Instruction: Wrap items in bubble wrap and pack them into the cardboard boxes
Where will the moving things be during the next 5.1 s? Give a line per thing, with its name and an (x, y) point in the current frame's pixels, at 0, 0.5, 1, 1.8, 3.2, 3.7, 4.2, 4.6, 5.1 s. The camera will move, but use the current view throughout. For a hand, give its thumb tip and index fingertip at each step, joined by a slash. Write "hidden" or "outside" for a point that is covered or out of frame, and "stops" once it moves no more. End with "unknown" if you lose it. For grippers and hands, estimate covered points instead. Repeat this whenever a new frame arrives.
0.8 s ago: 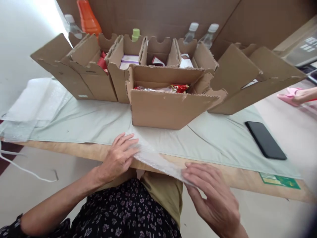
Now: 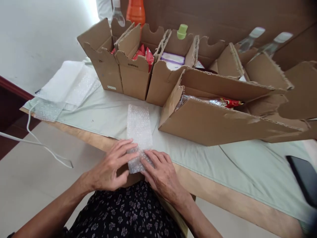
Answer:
bubble wrap sheet: (139, 136) (140, 131) (139, 131) (142, 143) hidden hidden (234, 131) (222, 131) (231, 133)
cardboard box with rice cracker bag: (218, 114) (218, 114) (218, 114) (218, 114) (218, 114) (214, 119) (214, 117) (213, 117) (216, 117)
left hand: (124, 165)/(139, 154) (125, 148)/(128, 141) (126, 154)/(129, 145) (129, 146)/(133, 142) (191, 123)/(217, 93) (184, 128)/(200, 128) (187, 125)/(200, 125) (187, 125)/(199, 126) (188, 127)/(206, 118)
right hand: (145, 167)/(141, 159) (146, 151)/(146, 137) (142, 154)/(135, 153) (150, 153)/(145, 147) unknown

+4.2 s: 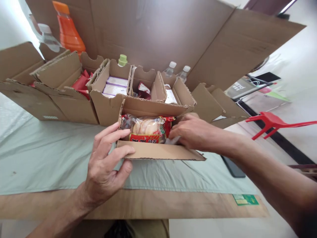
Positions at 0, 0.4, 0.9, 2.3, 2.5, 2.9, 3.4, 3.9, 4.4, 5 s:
bubble wrap sheet: (172, 141) (166, 141) (171, 143) (201, 177) (205, 176) (223, 181) hidden hidden hidden hidden
cardboard box with rice cracker bag: (154, 134) (154, 134) (157, 135) (181, 169) (183, 181) (196, 170) (231, 176) (220, 159) (214, 143) (210, 135)
left hand: (125, 153)/(133, 153) (126, 153)/(134, 153) (127, 155)/(133, 148) (141, 236)/(141, 207) outside/(153, 229) (157, 227)/(166, 198) (182, 160)/(183, 132) (190, 176)/(187, 153) (193, 183)/(189, 153) (184, 177)/(188, 148)
right hand: (183, 138)/(173, 144) (172, 139)/(169, 144) (179, 139)/(173, 143) (209, 183)/(207, 167) (210, 179)/(206, 163) (226, 189)/(231, 176) (215, 210)/(221, 191) (197, 188)/(222, 178) (195, 173)/(229, 164) (189, 162)/(228, 156)

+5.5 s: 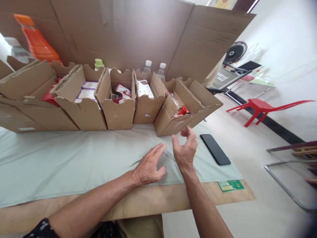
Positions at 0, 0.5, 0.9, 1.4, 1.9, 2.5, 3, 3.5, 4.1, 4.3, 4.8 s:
cardboard box with rice cracker bag: (177, 109) (174, 104) (169, 99) stops
cardboard box with white carton: (148, 96) (148, 96) (145, 95) (175, 152) (180, 174) (133, 130) (122, 133) stops
bubble wrap sheet: hidden hidden hidden hidden hidden hidden outside outside (78, 190) (82, 188) (83, 193)
left hand: (162, 167)/(166, 144) (161, 165)/(167, 152) (161, 165)/(167, 156) (134, 169)/(125, 147) (135, 173)/(132, 151) (80, 152)/(71, 134) outside outside (68, 225)/(82, 218) (51, 231)/(66, 228) (40, 234)/(53, 234)
right hand: (170, 133)/(180, 124) (159, 130)/(159, 117) (151, 108)/(149, 97) (207, 188)/(199, 176) (192, 198)/(196, 185) (148, 157)/(154, 147) unknown

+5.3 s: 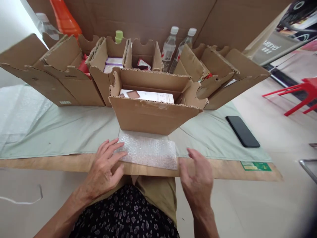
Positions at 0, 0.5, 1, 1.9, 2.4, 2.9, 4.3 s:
bubble wrap sheet: (148, 150) (148, 150) (146, 151) (105, 144) (105, 146) (104, 146) (96, 145)
left hand: (121, 161)/(130, 155) (127, 164)/(135, 157) (126, 165)/(133, 158) (99, 179)/(104, 161) (94, 164)/(94, 151) (96, 168)/(97, 155) (85, 157)/(81, 146)
right hand: (175, 158)/(180, 148) (188, 172)/(184, 162) (176, 169)/(168, 168) (110, 170)/(100, 171) (115, 159)/(113, 149) (114, 167)/(108, 164) (106, 148)/(102, 145)

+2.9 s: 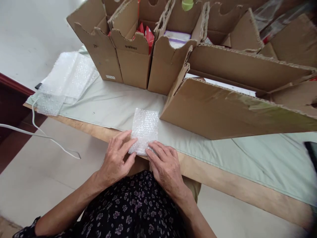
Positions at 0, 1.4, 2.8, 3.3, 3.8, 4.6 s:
cardboard box with white carton: (233, 98) (233, 98) (233, 98) (233, 98) (233, 98) (284, 149)
bubble wrap sheet: (145, 132) (137, 129) hidden (278, 105) (287, 109) outside
left hand: (133, 151)/(138, 140) (127, 138)/(125, 126) (162, 147)/(169, 143) (162, 147)/(170, 146) (162, 147)/(169, 147) (187, 155)/(186, 134)
right hand: (151, 156)/(145, 152) (146, 136)/(142, 130) unknown

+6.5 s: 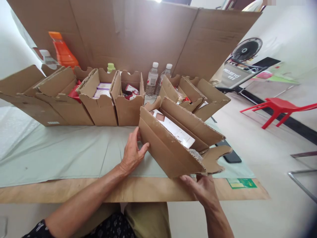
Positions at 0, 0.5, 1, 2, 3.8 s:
cardboard box with white carton: (177, 139) (175, 128) (167, 119) (160, 101) (154, 90)
bubble wrap sheet: (196, 155) (186, 147) (167, 136) hidden hidden
cardboard box with dark red pouch: (129, 98) (129, 98) (129, 98) (129, 98) (172, 154)
left hand: (147, 142)/(140, 127) (157, 152)/(152, 133) (150, 143)/(148, 130) (147, 150)/(146, 132) (128, 167)/(124, 146)
right hand: (181, 171)/(191, 153) (171, 165)/(186, 151) (164, 146)/(176, 142) (159, 126)/(158, 125) (179, 187)/(183, 177)

